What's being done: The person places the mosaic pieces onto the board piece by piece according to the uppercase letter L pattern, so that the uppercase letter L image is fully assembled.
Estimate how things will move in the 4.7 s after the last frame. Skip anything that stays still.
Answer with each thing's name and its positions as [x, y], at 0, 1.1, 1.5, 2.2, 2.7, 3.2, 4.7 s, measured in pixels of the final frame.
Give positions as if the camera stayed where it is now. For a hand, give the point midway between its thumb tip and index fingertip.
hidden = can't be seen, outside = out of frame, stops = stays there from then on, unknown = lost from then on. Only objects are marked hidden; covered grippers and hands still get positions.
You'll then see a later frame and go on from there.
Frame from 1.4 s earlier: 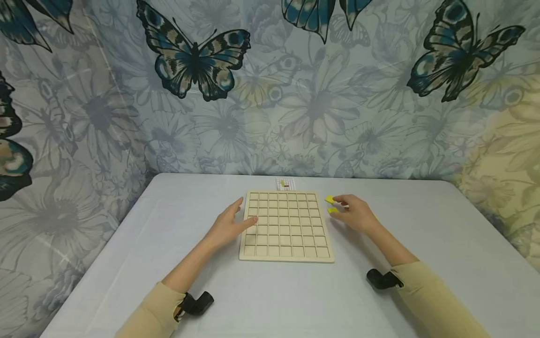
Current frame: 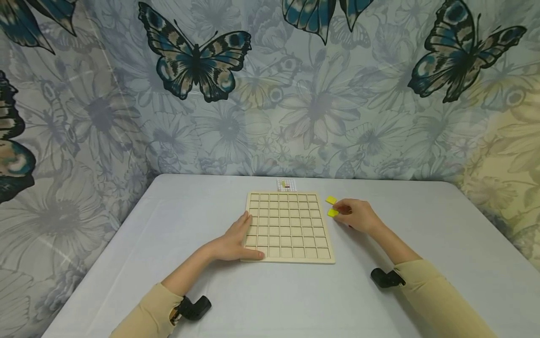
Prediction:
yellow square tile: [332, 213] [297, 202] [283, 202] [275, 204] stops
right hand: [342, 212] [304, 202] [292, 204] [284, 205] [283, 207] [283, 206] [332, 192]

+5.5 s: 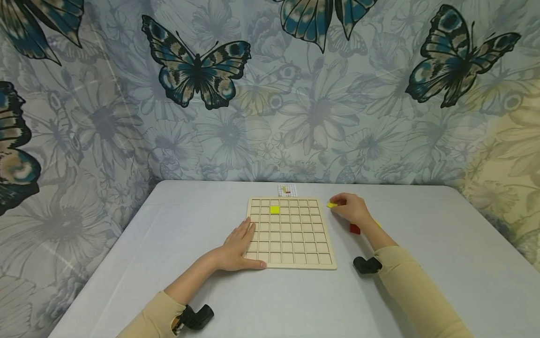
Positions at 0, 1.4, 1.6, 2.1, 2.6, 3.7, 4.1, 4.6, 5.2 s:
yellow square tile: [332, 205] [329, 204] [325, 204] [308, 206] [293, 210] [276, 218] stops
right hand: [339, 205] [338, 204] [333, 204] [316, 206] [299, 210] [283, 219] [282, 219] [281, 219] [289, 215]

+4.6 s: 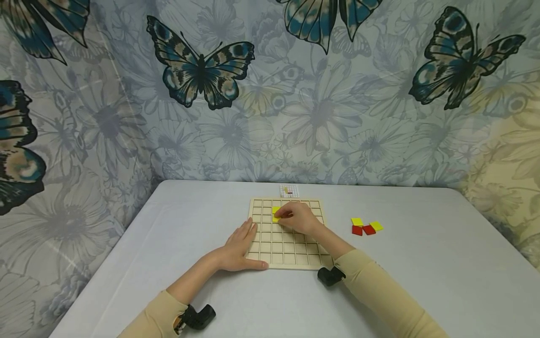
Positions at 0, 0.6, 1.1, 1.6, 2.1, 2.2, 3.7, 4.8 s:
yellow square tile: [357, 222] [357, 222] [357, 222] [357, 222] [357, 222] [357, 222] [353, 219] [340, 219]
right hand: [284, 220] [291, 216] [309, 214] [333, 211] [358, 212] [362, 213] [362, 222] [350, 222]

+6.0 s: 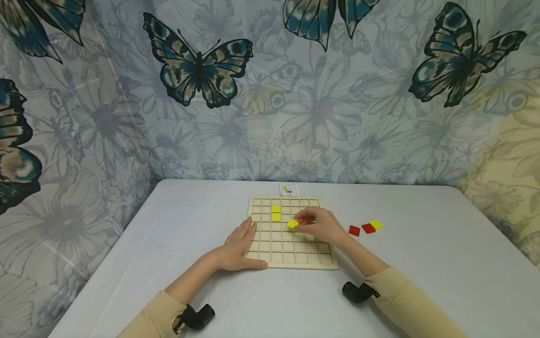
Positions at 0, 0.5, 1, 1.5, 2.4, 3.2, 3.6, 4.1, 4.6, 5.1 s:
yellow square tile: [293, 223] [282, 225] [276, 226] stops
right hand: [302, 226] [291, 228] [286, 229] [285, 229] [294, 225] [358, 209] [374, 212] [381, 222] [382, 225] [385, 226]

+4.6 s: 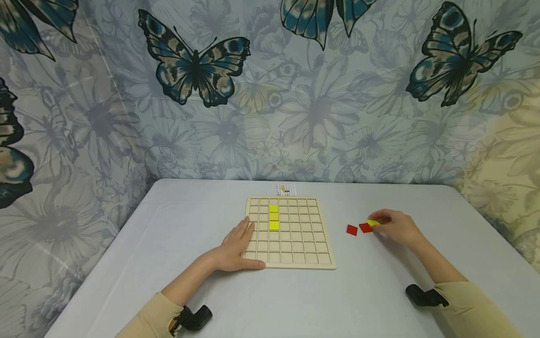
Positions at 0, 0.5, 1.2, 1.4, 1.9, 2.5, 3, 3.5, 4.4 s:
yellow square tile: [373, 223] [374, 224] [372, 222] [369, 220] [346, 221] [313, 228] [292, 233] [278, 236] [273, 235]
right hand: [379, 224] [382, 225] [382, 223] [378, 221] [355, 220] [321, 228] [300, 234] [286, 239] [282, 238]

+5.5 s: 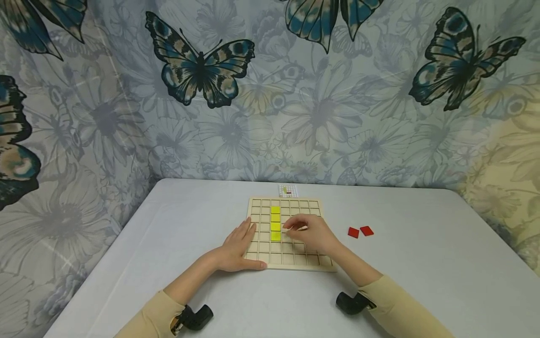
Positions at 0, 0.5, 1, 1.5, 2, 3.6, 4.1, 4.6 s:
red square tile: [353, 232] [353, 232] [353, 232] [353, 232] [352, 232] [346, 237] [345, 237] [331, 234]
right hand: [293, 232] [318, 223] [338, 227] [352, 230] [355, 234] [353, 240] [354, 237] [339, 230]

